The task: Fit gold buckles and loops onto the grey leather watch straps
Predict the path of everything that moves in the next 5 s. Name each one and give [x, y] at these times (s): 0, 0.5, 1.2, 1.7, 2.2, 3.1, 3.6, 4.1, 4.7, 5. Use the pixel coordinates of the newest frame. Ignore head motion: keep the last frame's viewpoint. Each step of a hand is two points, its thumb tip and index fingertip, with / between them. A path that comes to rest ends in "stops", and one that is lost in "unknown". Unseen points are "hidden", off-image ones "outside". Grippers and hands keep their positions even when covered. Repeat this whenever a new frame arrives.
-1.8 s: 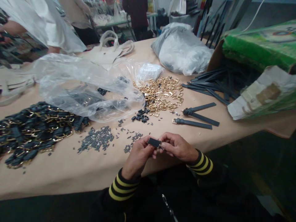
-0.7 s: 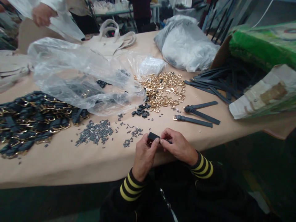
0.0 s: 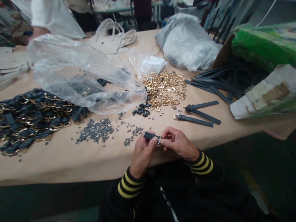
grey leather watch strap: [151, 136] [157, 145] [157, 146] [154, 140] [150, 131] [156, 128] [159, 131] [155, 128] [153, 125] [157, 128]
gold buckle: [159, 141] [158, 142] [149, 145] [144, 140] [137, 138] [143, 141] stops
small grey leather loop: hidden hidden hidden hidden [142, 112] [155, 136] [154, 139] [152, 136] [151, 134] [153, 138]
left hand: [157, 138]/[155, 136] [156, 143]/[156, 140] [153, 146]/[149, 147] [150, 141]/[148, 141] [142, 134]/[141, 138] [150, 139]/[149, 141] [152, 142]/[151, 146] [151, 138]/[151, 144] [148, 135]/[150, 142] [150, 139]/[150, 143]
right hand: [159, 142]/[164, 140] [159, 144]/[162, 142] [160, 148]/[160, 146] [153, 143]/[155, 143] [143, 116]/[143, 115] [155, 137]/[157, 138] [157, 141]/[159, 139] [155, 138]/[152, 137] [156, 140]/[149, 134] [156, 139]/[154, 138]

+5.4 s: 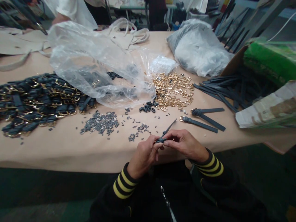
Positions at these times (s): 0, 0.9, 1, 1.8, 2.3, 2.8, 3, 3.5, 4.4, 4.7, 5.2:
grey leather watch strap: [166, 131] [170, 144] [170, 144] [169, 148] [168, 145] [187, 125] [198, 125] stops
small grey leather loop: [161, 140] [166, 144] [167, 145] [166, 148] [166, 145] [182, 124] [186, 123] stops
grey leather watch strap: hidden hidden hidden hidden hidden hidden hidden [209, 89] [161, 142] [160, 143] [161, 146]
left hand: [161, 144]/[164, 144] [160, 145]/[160, 149] [161, 144]/[161, 149] [164, 148]/[163, 153] [165, 146]/[165, 145] [169, 130]/[170, 126] [170, 131]/[172, 128] [170, 131]/[172, 130] [152, 134]/[152, 140] [152, 134]/[152, 141] [156, 137]/[156, 138]
right hand: [164, 143]/[162, 144] [171, 147]/[173, 146] [171, 149]/[175, 150] [168, 149]/[173, 154] [167, 149]/[169, 152] [188, 123]/[187, 123] [210, 98]/[209, 99] [218, 89]/[215, 91] [166, 144]/[160, 147] [164, 145]/[160, 146] [160, 146]/[158, 146]

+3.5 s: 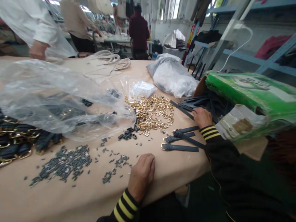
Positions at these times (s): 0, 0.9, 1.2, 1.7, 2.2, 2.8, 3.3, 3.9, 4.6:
grey leather watch strap: [186, 112] [142, 182] [142, 183] [142, 190] [145, 186] [153, 204] [149, 193] [153, 171] [143, 165]
small grey leather loop: hidden hidden hidden hidden hidden hidden hidden [126, 135] [130, 164]
left hand: [153, 163]/[156, 160] [131, 173]/[132, 181] [131, 173]/[131, 181] [136, 177]/[136, 178] [118, 182]/[120, 174] [124, 173]/[122, 187] [123, 174]/[130, 175] [124, 142]/[128, 140] [133, 163]/[133, 160]
right hand: [193, 112]/[191, 113] [147, 184]/[142, 189] [145, 187]/[141, 188] [140, 192]/[138, 190] [140, 186]/[138, 183] [137, 186]/[134, 192] [138, 180]/[137, 191] [144, 162]/[146, 164] [143, 166]/[141, 172]

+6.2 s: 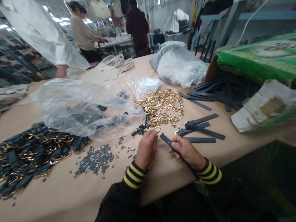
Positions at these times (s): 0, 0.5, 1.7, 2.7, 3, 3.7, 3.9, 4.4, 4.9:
grey leather watch strap: [178, 153] [180, 152] [168, 162] [160, 160] [160, 173] [153, 170] [153, 168] [152, 169] [153, 171]
gold buckle: hidden [155, 124] [152, 164] [156, 169] [150, 166] [158, 173] stops
left hand: [157, 137]/[160, 137] [156, 130]/[158, 132] [154, 167]/[154, 165] [153, 170]/[156, 163] [148, 166]/[150, 162] [160, 172]/[159, 170] [157, 173]/[162, 172] [154, 169]/[158, 173] [158, 172]/[157, 167]
right hand: [170, 145]/[171, 148] [171, 143]/[173, 144] [157, 165]/[158, 166] [164, 162]/[164, 164] [165, 177]/[163, 176] [161, 173]/[158, 169] [162, 173]/[159, 172] [162, 172]/[162, 173] [161, 174]/[161, 168]

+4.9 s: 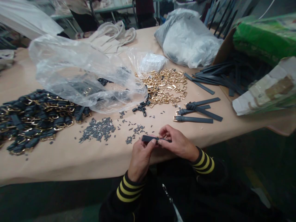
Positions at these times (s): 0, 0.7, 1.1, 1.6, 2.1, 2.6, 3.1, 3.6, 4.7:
grey leather watch strap: [152, 139] [161, 139] [159, 150] [157, 148] [156, 144] [157, 132] [150, 131] [156, 129] [154, 127]
gold buckle: [157, 141] [159, 141] [158, 144] [149, 147] [146, 141] [138, 138] [137, 137] [142, 139] [146, 140]
small grey leather loop: hidden hidden hidden hidden hidden hidden [142, 112] [153, 134] [151, 139]
left hand: [156, 140]/[156, 137] [159, 147]/[162, 137] [158, 147]/[159, 141] [150, 148]/[151, 149] [150, 140]/[146, 143] [145, 136]/[145, 141] [144, 134]/[144, 138] [146, 136]/[147, 139] [145, 140]/[150, 139]
right hand: [159, 142]/[160, 138] [161, 139]/[164, 138] [160, 147]/[162, 144] [161, 149]/[163, 146] [155, 147]/[156, 150] [145, 119]/[148, 122] [147, 115]/[145, 117] [154, 133]/[153, 133] [149, 140]/[147, 137]

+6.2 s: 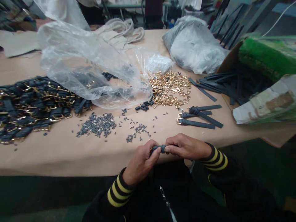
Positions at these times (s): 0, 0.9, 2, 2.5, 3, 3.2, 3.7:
grey leather watch strap: [166, 149] [201, 124] stops
small grey leather loop: [160, 149] [189, 113] stops
small grey leather loop: [163, 149] [191, 115] stops
grey leather watch strap: [203, 90] [203, 89] [159, 145] [158, 149] [161, 143] [162, 141] [170, 136]
left hand: [160, 150]/[160, 155] [163, 130]/[164, 126] [145, 135]/[147, 143] [153, 138]/[152, 149] [154, 142]/[158, 141] [153, 141]/[156, 142] [139, 108]/[140, 109]
right hand: [165, 151]/[172, 156] [204, 95]/[204, 94] [168, 149]/[168, 153] [158, 150]/[157, 151] [156, 141]/[155, 143] [157, 137]/[156, 139] [160, 128]/[160, 132]

